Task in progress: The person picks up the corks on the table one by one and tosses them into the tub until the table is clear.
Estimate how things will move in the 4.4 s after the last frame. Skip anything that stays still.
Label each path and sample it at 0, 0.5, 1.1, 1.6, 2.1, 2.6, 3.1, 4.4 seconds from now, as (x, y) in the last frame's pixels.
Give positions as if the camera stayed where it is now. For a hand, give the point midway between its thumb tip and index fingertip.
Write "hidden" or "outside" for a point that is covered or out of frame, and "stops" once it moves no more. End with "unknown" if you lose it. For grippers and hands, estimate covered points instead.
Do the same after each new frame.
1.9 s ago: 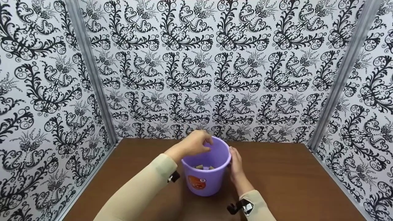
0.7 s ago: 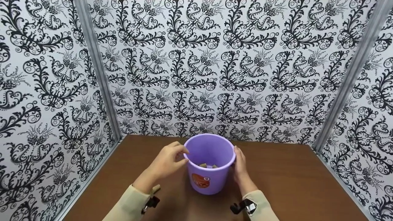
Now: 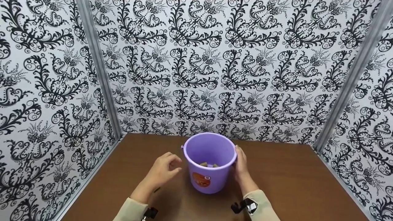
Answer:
left hand: (182, 168) (172, 174) (168, 180) (167, 181) (165, 183) (163, 187) stops

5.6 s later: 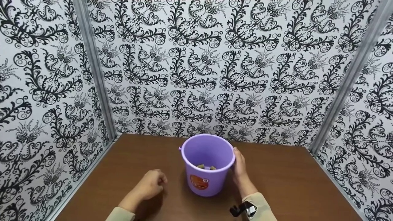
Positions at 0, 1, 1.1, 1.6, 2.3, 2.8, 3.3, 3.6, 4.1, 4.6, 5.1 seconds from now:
small tan cork: (161, 182) (165, 173) (166, 173) (167, 163) hidden hidden (183, 145) (187, 145) (192, 145) (196, 145) (201, 141)
left hand: (163, 188) (168, 178) (169, 177) (172, 168) (177, 156) (181, 153) (190, 150) (193, 150) (196, 152) (200, 149) (205, 146)

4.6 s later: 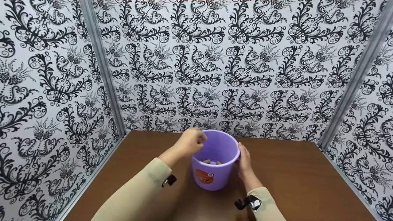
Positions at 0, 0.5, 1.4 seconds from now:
small tan cork: (200, 141) (206, 137) (213, 140)
left hand: (204, 145) (209, 141) (215, 144)

